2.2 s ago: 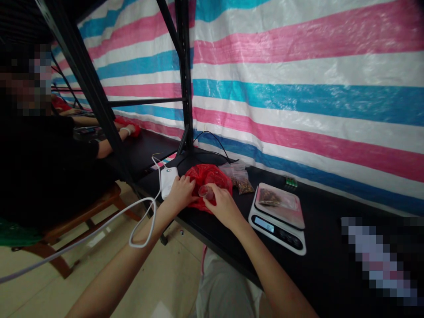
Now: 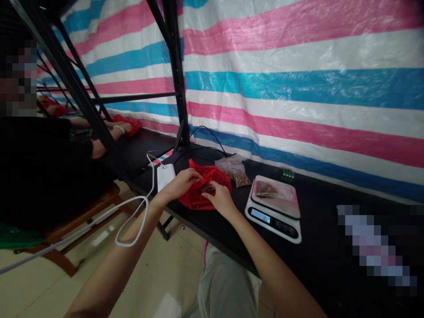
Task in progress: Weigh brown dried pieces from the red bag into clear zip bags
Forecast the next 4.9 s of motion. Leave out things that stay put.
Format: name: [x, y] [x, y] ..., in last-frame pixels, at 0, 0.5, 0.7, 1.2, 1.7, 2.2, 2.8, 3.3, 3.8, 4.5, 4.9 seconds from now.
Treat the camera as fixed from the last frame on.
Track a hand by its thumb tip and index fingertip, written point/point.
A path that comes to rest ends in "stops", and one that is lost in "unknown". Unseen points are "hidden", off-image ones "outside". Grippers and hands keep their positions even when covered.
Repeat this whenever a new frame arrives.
small clear plastic cup: [209, 189] [207, 187] [212, 179] [314, 169] [303, 170] [292, 172] [310, 172] [322, 177] [320, 176] [318, 179] [309, 183]
clear zip bag of brown pieces: [273, 191] [273, 191] [273, 191] [273, 191] [284, 188] [280, 189] [272, 187] [280, 195] [275, 195] [275, 195] [281, 194]
left hand: [198, 179]/[203, 181] [191, 173]/[192, 174] [188, 177]/[190, 174] [263, 203]/[264, 179] [291, 195]/[290, 180] [286, 182]/[292, 183] [285, 181]/[289, 177] [286, 185]/[289, 171] [265, 167]/[268, 165] [268, 170]/[267, 171] [285, 190]/[284, 170]
right hand: [202, 194]/[204, 187] [203, 193]/[203, 183] [210, 184]/[210, 173] [316, 175]/[314, 167] [311, 174]/[307, 167] [302, 178]/[298, 164] [321, 175]/[331, 156] [331, 178]/[332, 173] [328, 176]/[324, 176] [323, 178]/[324, 170] [307, 181]/[311, 179]

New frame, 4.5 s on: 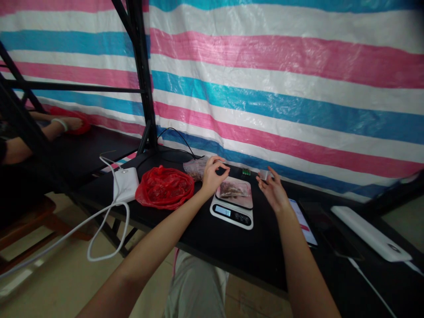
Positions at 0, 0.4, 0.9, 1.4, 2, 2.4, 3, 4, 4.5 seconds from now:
red plastic bag: [165, 187] [165, 187] [165, 187] [165, 187] [165, 187] [165, 187] [165, 187] [162, 191] [159, 195]
small clear plastic cup: [264, 175] [259, 178] [256, 181] [258, 185] [257, 185] [257, 185] [257, 185] [170, 189] [178, 190]
clear zip bag of brown pieces: [234, 191] [238, 189] [240, 190] [233, 180] [207, 167] [211, 168] [239, 188] [236, 190] [236, 190]
left hand: [229, 169]/[228, 171] [241, 186]/[240, 168] [246, 198]/[245, 178] [241, 179]/[239, 168] [200, 155]/[208, 154] [207, 155]/[216, 159] [240, 181]/[241, 172] [175, 187]/[186, 171] [164, 178]/[171, 176]
right hand: [267, 174]/[268, 168] [258, 177]/[261, 175] [253, 183]/[254, 176] [259, 181]/[269, 170] [255, 217]/[247, 216] [256, 218]/[247, 217] [265, 205]/[260, 198] [168, 195]/[168, 185] [174, 196]/[175, 185]

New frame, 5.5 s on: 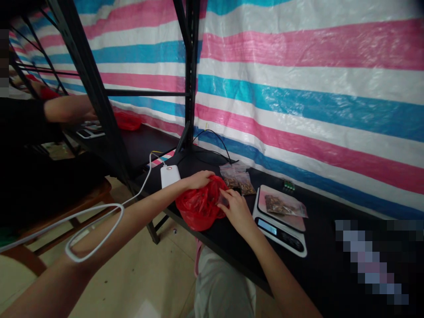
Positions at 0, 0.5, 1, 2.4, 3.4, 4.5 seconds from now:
red plastic bag: [201, 204] [201, 212] [198, 212] [199, 206] [204, 191] [206, 190]
small clear plastic cup: [224, 200] [229, 201] [226, 203] [226, 196] [212, 201] [216, 199]
left hand: [211, 180]/[215, 183] [206, 201]/[208, 187] [207, 192]/[209, 192] [221, 191]/[219, 190] [208, 193]/[215, 181] [208, 194]/[216, 174]
right hand: [220, 204]/[218, 189] [229, 205]/[222, 194] [225, 209]/[220, 197] [222, 203]/[220, 192] [210, 208]/[209, 194] [211, 205]/[213, 193]

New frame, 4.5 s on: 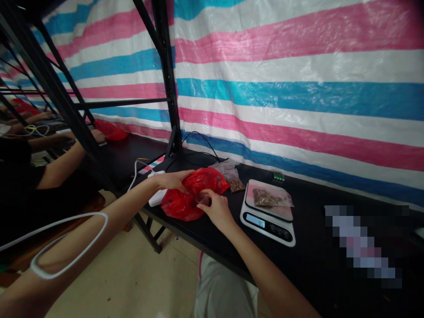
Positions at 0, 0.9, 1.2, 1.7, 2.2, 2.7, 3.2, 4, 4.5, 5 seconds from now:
red plastic bag: [192, 192] [189, 193] [197, 189] [196, 187] [200, 188] [191, 190] [193, 188] [198, 192] [182, 178] [185, 168]
small clear plastic cup: [204, 200] [206, 194] [202, 197] [199, 200] [201, 199] [198, 199] [196, 201] [197, 203] [197, 193] [220, 181]
left hand: [192, 195]/[202, 174] [183, 197]/[182, 194] [193, 192]/[190, 190] [198, 187]/[189, 189] [200, 192]/[196, 190] [173, 199]/[172, 198] [176, 198]/[180, 200] [186, 203]/[193, 200] [175, 179]/[175, 178] [192, 180]/[195, 178]
right hand: [199, 206]/[200, 193] [202, 198]/[203, 186] [199, 201]/[199, 189] [197, 205]/[196, 194] [197, 204]/[197, 192] [196, 206]/[195, 194] [194, 206]/[192, 194] [192, 209]/[192, 194] [192, 200]/[193, 187] [216, 184]/[219, 176]

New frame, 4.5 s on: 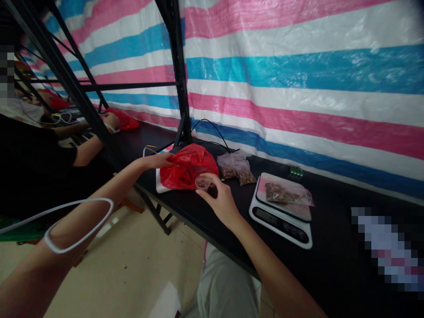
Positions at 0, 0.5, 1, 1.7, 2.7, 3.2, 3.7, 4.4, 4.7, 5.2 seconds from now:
red plastic bag: [188, 167] [192, 157] [183, 160] [183, 160] [183, 160] [191, 161] [195, 173] [197, 182] stops
small clear plastic cup: [203, 183] [229, 173] [232, 172] [231, 172] [219, 176] [218, 177] [245, 168] [352, 186] [337, 183] [347, 182]
clear zip bag of brown pieces: [288, 194] [288, 194] [288, 194] [288, 194] [288, 194] [288, 194] [288, 194] [295, 196] [297, 197] [296, 187]
left hand: [182, 167]/[182, 166] [199, 169]/[202, 167] [214, 185]/[213, 184] [224, 187]/[223, 186] [219, 176]/[219, 175] [194, 166]/[196, 163] [213, 196]/[212, 195] [303, 219]/[305, 186] [307, 209]/[310, 189] [316, 188]/[312, 176]
right hand: [198, 191]/[200, 177] [224, 175]/[228, 167] [226, 173]/[231, 165] [225, 173]/[229, 165] [212, 181]/[215, 171] [213, 182]/[214, 171] [237, 168]/[244, 158] [346, 184]/[354, 172] [330, 183]/[335, 172] [337, 185]/[351, 171]

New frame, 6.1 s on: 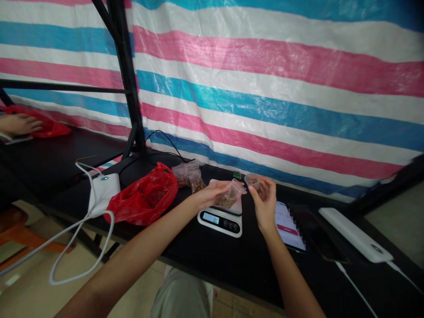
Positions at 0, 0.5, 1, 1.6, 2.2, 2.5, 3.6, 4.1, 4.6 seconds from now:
small clear plastic cup: [252, 181] [247, 182] [245, 183] [251, 179] [249, 180] [251, 180] [252, 189] stops
clear zip bag of brown pieces: [229, 195] [229, 194] [229, 194] [222, 183] [223, 191] [220, 192] stops
left hand: [232, 187]/[242, 187] [232, 191]/[243, 187] [233, 190]/[242, 187] [231, 185]/[235, 174] [228, 185]/[231, 176] [220, 174]/[223, 174] [218, 174]/[220, 175] [214, 172]/[217, 173] [213, 172]/[218, 173]
right hand: [250, 186]/[259, 177] [246, 189]/[253, 174] [246, 190]/[250, 178] [254, 185]/[259, 174] [252, 184]/[255, 181] [255, 184]/[259, 176] [248, 189]/[257, 187] [250, 191]/[254, 187] [227, 193]/[232, 196]

